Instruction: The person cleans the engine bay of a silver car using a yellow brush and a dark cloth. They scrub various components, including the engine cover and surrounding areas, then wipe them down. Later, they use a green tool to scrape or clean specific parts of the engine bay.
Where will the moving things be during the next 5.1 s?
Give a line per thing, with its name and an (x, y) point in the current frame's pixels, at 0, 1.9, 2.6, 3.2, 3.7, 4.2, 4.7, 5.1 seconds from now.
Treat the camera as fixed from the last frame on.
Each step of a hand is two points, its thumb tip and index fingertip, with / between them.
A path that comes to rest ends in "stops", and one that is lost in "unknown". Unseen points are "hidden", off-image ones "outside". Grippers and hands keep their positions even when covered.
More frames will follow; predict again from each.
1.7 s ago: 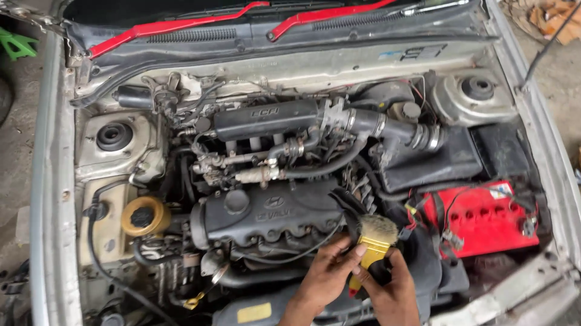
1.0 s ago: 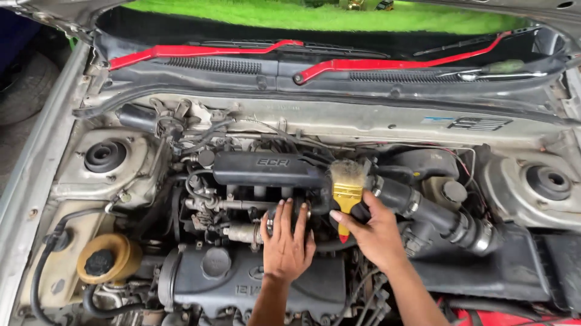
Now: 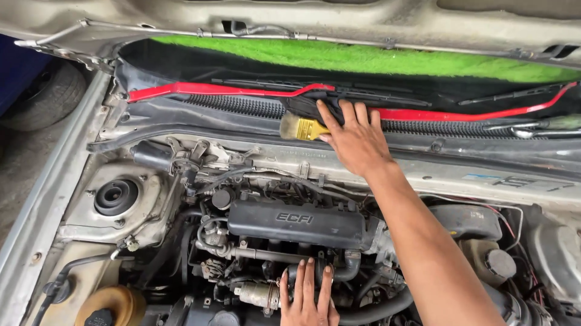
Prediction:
green-handled screwdriver: (550, 124) (550, 124) (524, 120) (440, 242) outside outside outside outside
right hand: (326, 136)/(318, 100) (514, 134)/(492, 133) (513, 138)/(497, 123) (535, 325)/outside outside outside outside outside

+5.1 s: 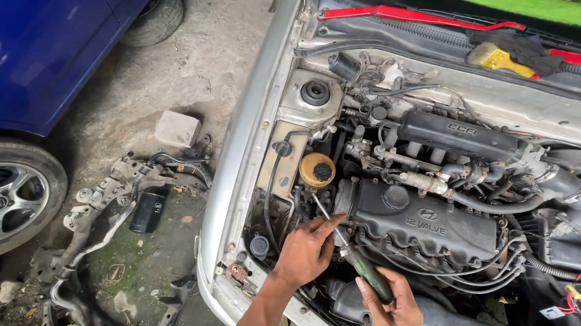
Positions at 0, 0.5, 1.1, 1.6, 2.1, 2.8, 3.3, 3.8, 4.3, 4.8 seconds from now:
green-handled screwdriver: (360, 264) (323, 225) (362, 182) (280, 99) (243, 63) (226, 63) (215, 64) (210, 54) (204, 53) (231, 53)
left hand: (330, 238)/(345, 212) (320, 198)/(328, 174) (349, 165)/(350, 153) (266, 126)/(267, 117) (254, 109)/(261, 104) (254, 112)/(256, 106) (253, 114)/(256, 108) (254, 111)/(254, 111) (255, 114)/(258, 114) (258, 112)/(261, 110)
right hand: (360, 280)/(375, 268) (315, 241)/(331, 242) (360, 198)/(376, 192) (281, 113)/(292, 102) (238, 80)/(250, 67) (242, 64)/(241, 51) (229, 73)/(224, 54) (226, 56)/(219, 42) (216, 62)/(212, 49) (244, 56)/(243, 44)

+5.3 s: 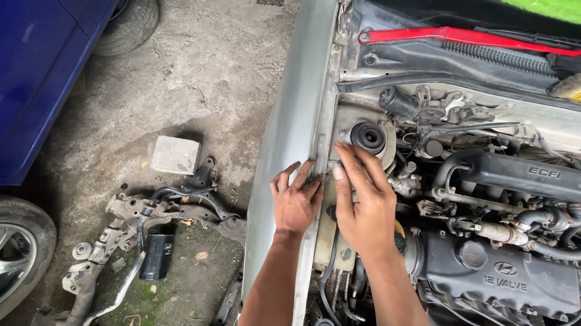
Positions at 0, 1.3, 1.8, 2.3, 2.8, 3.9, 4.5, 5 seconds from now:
green-handled screwdriver: (336, 169) (342, 164) (343, 164) (350, 168) (353, 171) (358, 193) (474, 279) (545, 252)
left hand: (318, 187)/(321, 182) (320, 186)/(322, 181) (320, 184)/(323, 180) (320, 184)/(322, 179) (320, 185)/(324, 180) (320, 186)/(324, 181) (379, 224)/(390, 219) (453, 227)/(430, 209)
right hand: (341, 164)/(333, 144) (347, 161)/(344, 135) (342, 160)/(343, 140) (346, 168)/(357, 148) (361, 163)/(366, 143) (351, 192)/(363, 175) (487, 303)/(501, 278) (560, 257)/(568, 245)

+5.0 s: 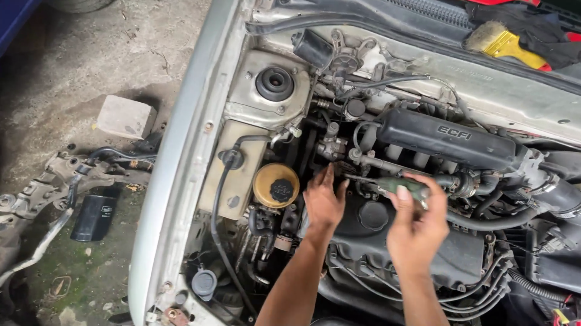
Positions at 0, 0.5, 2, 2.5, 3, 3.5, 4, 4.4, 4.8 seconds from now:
green-handled screwdriver: (390, 185) (376, 170) (367, 155) stops
left hand: (347, 181)/(330, 163) (346, 173)/(345, 163) stops
right hand: (402, 189)/(412, 177) (382, 174)/(390, 161) (376, 148)/(381, 137) (378, 155)/(383, 136) (378, 150)/(378, 137) (369, 148)/(378, 132) (379, 158)/(380, 139) (378, 154)/(375, 138) (380, 152)/(379, 137)

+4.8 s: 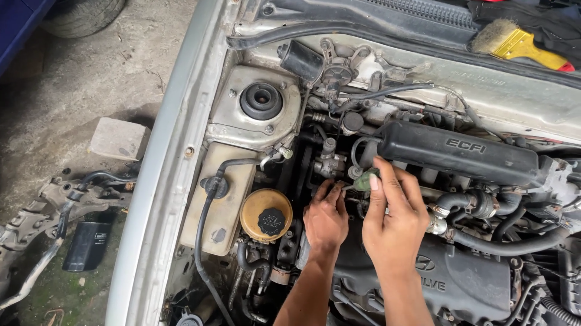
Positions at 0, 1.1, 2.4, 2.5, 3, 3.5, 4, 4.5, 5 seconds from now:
green-handled screwdriver: (363, 182) (382, 182) (368, 167) stops
left hand: (341, 194)/(341, 183) (343, 192)/(333, 172) (342, 196)/(341, 179) (342, 196)/(341, 179) (340, 200)/(341, 178) (340, 204)/(340, 178) stops
right hand: (378, 179)/(376, 161) (395, 184)/(402, 170) (383, 151)/(380, 135) (372, 156)/(378, 143) (375, 160)/(378, 147) (388, 161)/(383, 143) (384, 163)/(381, 145) (376, 168)/(386, 152) (382, 164)/(382, 143)

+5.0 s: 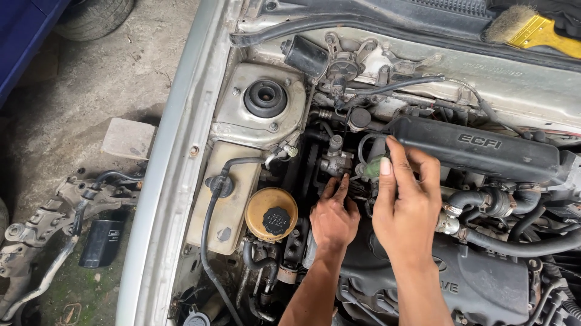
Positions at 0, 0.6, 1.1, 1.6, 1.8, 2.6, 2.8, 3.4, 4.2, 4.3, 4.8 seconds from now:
green-handled screwdriver: (373, 169) (369, 170) (376, 170) (377, 177) (373, 181) (372, 182) (370, 179) (363, 173) (365, 170) (361, 171) (359, 169)
left hand: (349, 204)/(348, 176) (348, 204)/(348, 174) (348, 207)/(332, 170) (350, 203)/(339, 173) (347, 205)/(340, 175) (349, 202)/(339, 174) (349, 201)/(340, 175) stops
right hand: (390, 162)/(390, 140) (376, 168)/(384, 149) (375, 165)/(392, 151) (386, 170)/(401, 158) (384, 175)/(399, 165) (379, 178)/(395, 168) (389, 175)/(396, 157) (371, 164)/(376, 153) (379, 162)/(383, 144) (373, 160)/(382, 145) (370, 158)/(367, 139)

